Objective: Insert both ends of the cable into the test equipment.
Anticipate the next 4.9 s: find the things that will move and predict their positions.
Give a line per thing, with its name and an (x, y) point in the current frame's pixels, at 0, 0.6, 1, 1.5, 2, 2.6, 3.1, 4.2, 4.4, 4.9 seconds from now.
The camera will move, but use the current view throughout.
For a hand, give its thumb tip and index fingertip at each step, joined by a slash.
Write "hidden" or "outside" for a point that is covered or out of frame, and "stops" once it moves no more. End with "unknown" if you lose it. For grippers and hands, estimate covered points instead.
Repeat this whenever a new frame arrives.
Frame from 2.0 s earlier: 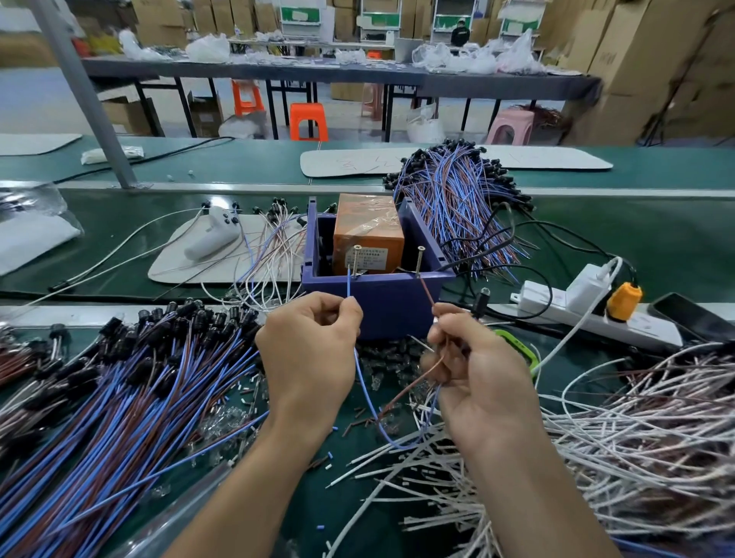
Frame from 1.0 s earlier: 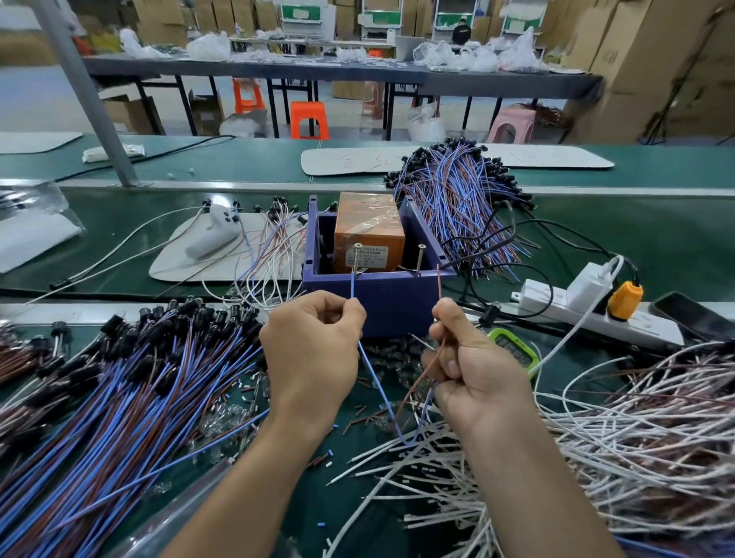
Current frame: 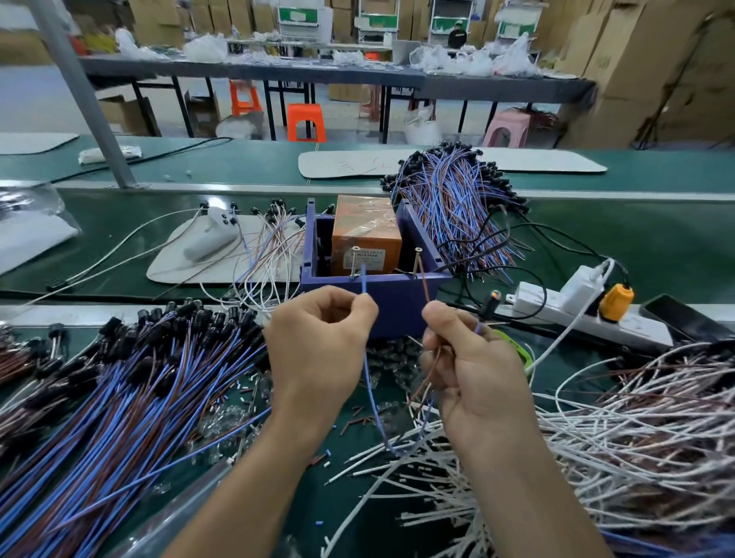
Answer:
blue and brown cable with bulb: (400, 453) (503, 550) outside outside hidden hidden hidden hidden hidden hidden
blue and brown cable with bulb: hidden hidden hidden hidden hidden hidden (182, 388) (254, 421) (277, 421) (378, 517)
left hand: (368, 295)/(376, 314) (485, 378)/(486, 398) (558, 486)/(554, 506) (603, 529)/(595, 550) (432, 406)/(442, 429) (137, 366)/(130, 374) (160, 412)/(167, 379) (259, 428)/(265, 403) (274, 435)/(284, 407) (287, 389)/(282, 393)
right hand: (422, 309)/(433, 325) (518, 352)/(508, 355) outside outside (482, 434)/(497, 452) (248, 375)/(217, 358) (225, 366)/(206, 376) (315, 359)/(298, 351) (406, 307)/(382, 331) (374, 384)/(363, 396)

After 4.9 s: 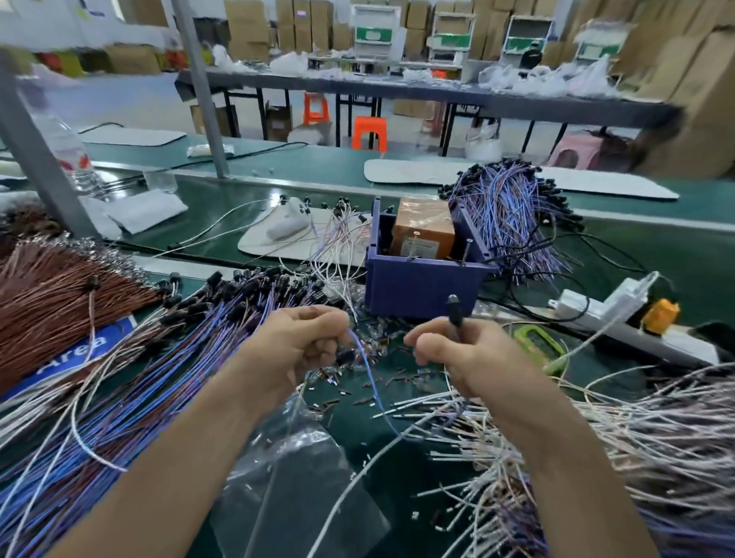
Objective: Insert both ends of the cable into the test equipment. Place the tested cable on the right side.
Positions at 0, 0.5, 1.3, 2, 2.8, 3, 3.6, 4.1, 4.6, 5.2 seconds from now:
blue and brown cable with bulb: (413, 436) (402, 483) (409, 486) (424, 382) (414, 406) (416, 407) (428, 380) (426, 379) (427, 381) (422, 372)
left hand: (354, 328)/(350, 330) (387, 331)/(389, 337) (363, 314)/(369, 318) (416, 284)/(428, 295) (363, 307)/(390, 322) (374, 304)/(380, 301) (391, 257)/(396, 276) (401, 263)/(400, 282) (410, 267)/(408, 288) (410, 264)/(407, 285)
right hand: (421, 339)/(411, 347) (395, 371)/(401, 370) (407, 371)/(417, 362) (467, 291)/(467, 298) (452, 333)/(451, 336) (461, 326)/(465, 329) (474, 318)/(472, 320) (478, 317)/(474, 321) (476, 318)/(476, 322) (455, 297)/(456, 303)

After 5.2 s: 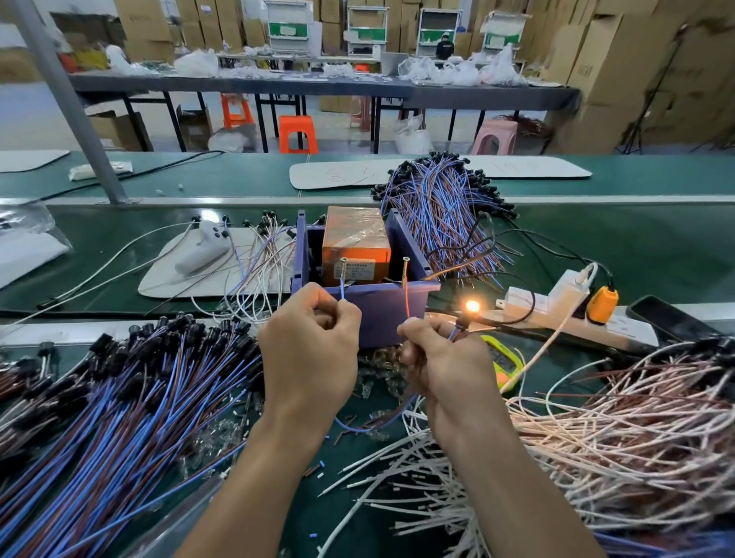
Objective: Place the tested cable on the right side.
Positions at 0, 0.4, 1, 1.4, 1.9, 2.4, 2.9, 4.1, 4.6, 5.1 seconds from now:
blue and brown cable with bulb: (373, 428) (376, 439) (401, 446) (575, 488) outside outside hidden hidden hidden hidden
blue and brown cable with bulb: hidden hidden hidden hidden hidden hidden hidden (182, 389) (245, 402) (372, 415)
left hand: (342, 299)/(341, 325) (380, 313)/(377, 338) (367, 294)/(372, 301) (449, 371)/(452, 381) outside/(633, 553) outside/(644, 507) (383, 379)/(395, 369) (172, 407)/(161, 388) (241, 412)/(234, 382) (239, 424)/(230, 413)
right hand: (400, 325)/(401, 336) (396, 344)/(402, 355) (466, 337)/(441, 340) (715, 437)/(674, 449) outside outside (483, 426)/(459, 396) (199, 356)/(189, 372) (290, 334)/(272, 352) (454, 313)/(441, 344)

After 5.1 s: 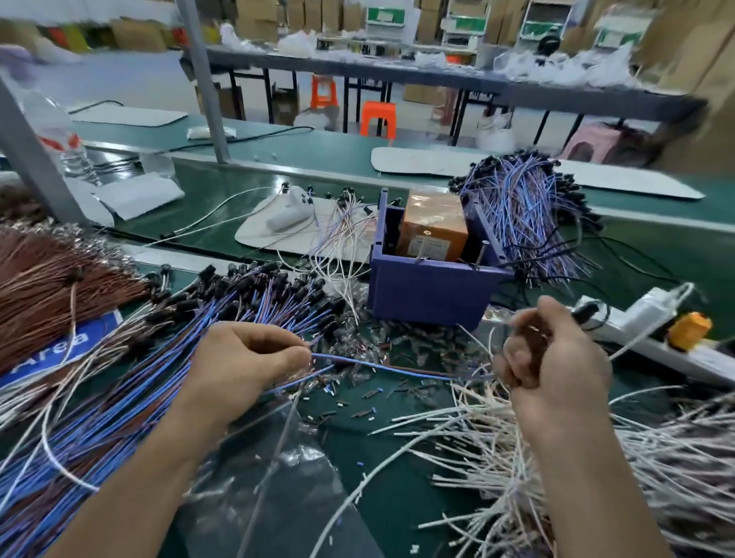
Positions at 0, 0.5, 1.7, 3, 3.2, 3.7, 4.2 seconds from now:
blue and brown cable with bulb: (431, 375) (412, 467) (433, 474) (433, 392) (450, 375) (440, 384) (440, 386)
left hand: (313, 357)/(308, 346) (425, 341)/(413, 337) (395, 321)/(399, 317) (390, 276)/(404, 285) (410, 262)/(419, 292) (407, 270)/(405, 297) (420, 277)/(415, 302)
right hand: (526, 300)/(509, 325) (406, 347)/(405, 371) (406, 365)/(408, 384) (477, 304)/(466, 310) (508, 282)/(493, 292) (497, 301)/(487, 310) (489, 292)/(471, 307)

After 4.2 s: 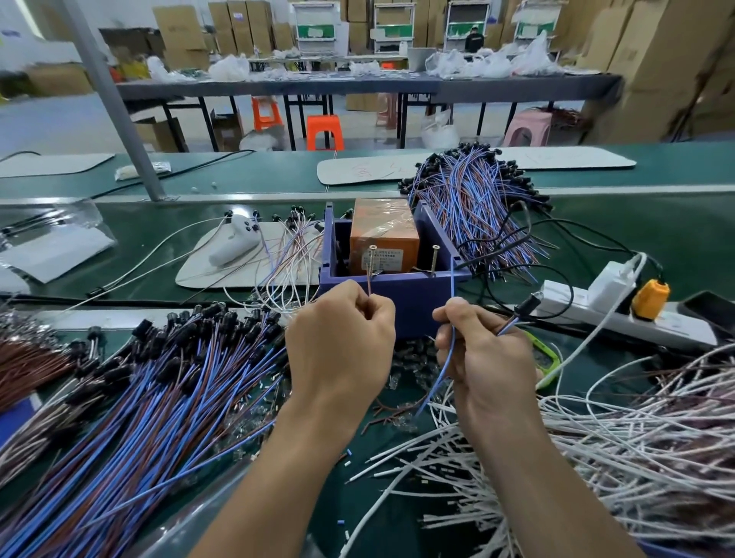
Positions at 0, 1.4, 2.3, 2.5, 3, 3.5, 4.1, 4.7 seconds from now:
blue and brown cable with bulb: (413, 413) (421, 416) (431, 411) (431, 411) (431, 412) (427, 410) (440, 433) (639, 475)
left hand: (374, 296)/(372, 325) (382, 302)/(378, 328) (367, 303)/(365, 328) (363, 301)/(362, 326) (377, 301)/(375, 328) (379, 302)/(378, 331) (433, 297)/(437, 302) (505, 360)/(515, 363)
right hand: (449, 299)/(432, 319) (447, 302)/(430, 323) (453, 304)/(439, 322) (455, 304)/(441, 322) (448, 303)/(436, 322) (438, 304)/(423, 319) (424, 302)/(417, 325) outside

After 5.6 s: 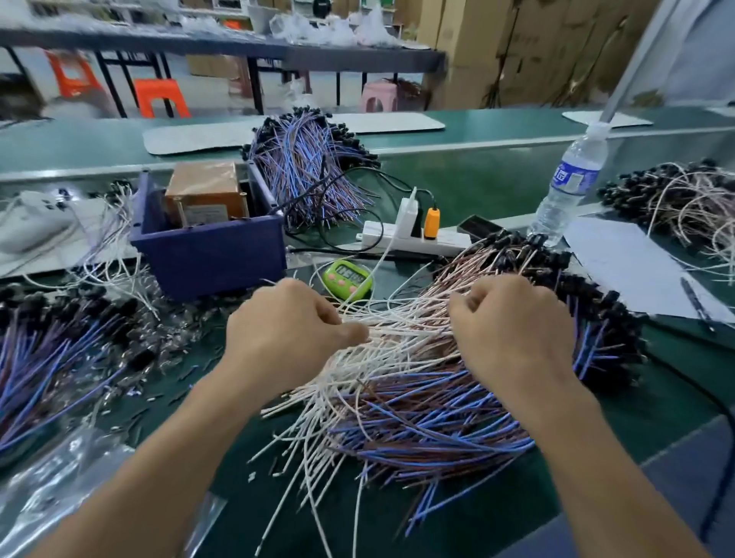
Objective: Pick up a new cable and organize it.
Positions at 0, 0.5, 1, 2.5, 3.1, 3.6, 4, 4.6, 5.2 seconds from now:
blue and brown cable with bulb: hidden hidden (53, 346) (114, 374) (205, 362) (194, 381) (184, 378) (233, 322) (230, 348)
left hand: (376, 321)/(354, 334) (54, 326)/(31, 358) (27, 372)/(28, 342) (129, 370)/(131, 379) (84, 340)/(69, 333) (140, 352)/(127, 326) (144, 313)/(146, 317) (121, 221)/(143, 236) (169, 257)/(184, 269)
right hand: (456, 290)/(473, 328) (122, 354)/(117, 348) (94, 349)/(76, 356) (121, 358)/(92, 327) (172, 330)/(178, 343) (166, 325)/(161, 335) (141, 325)/(138, 336) (277, 235)/(263, 242) (268, 260)/(257, 268)

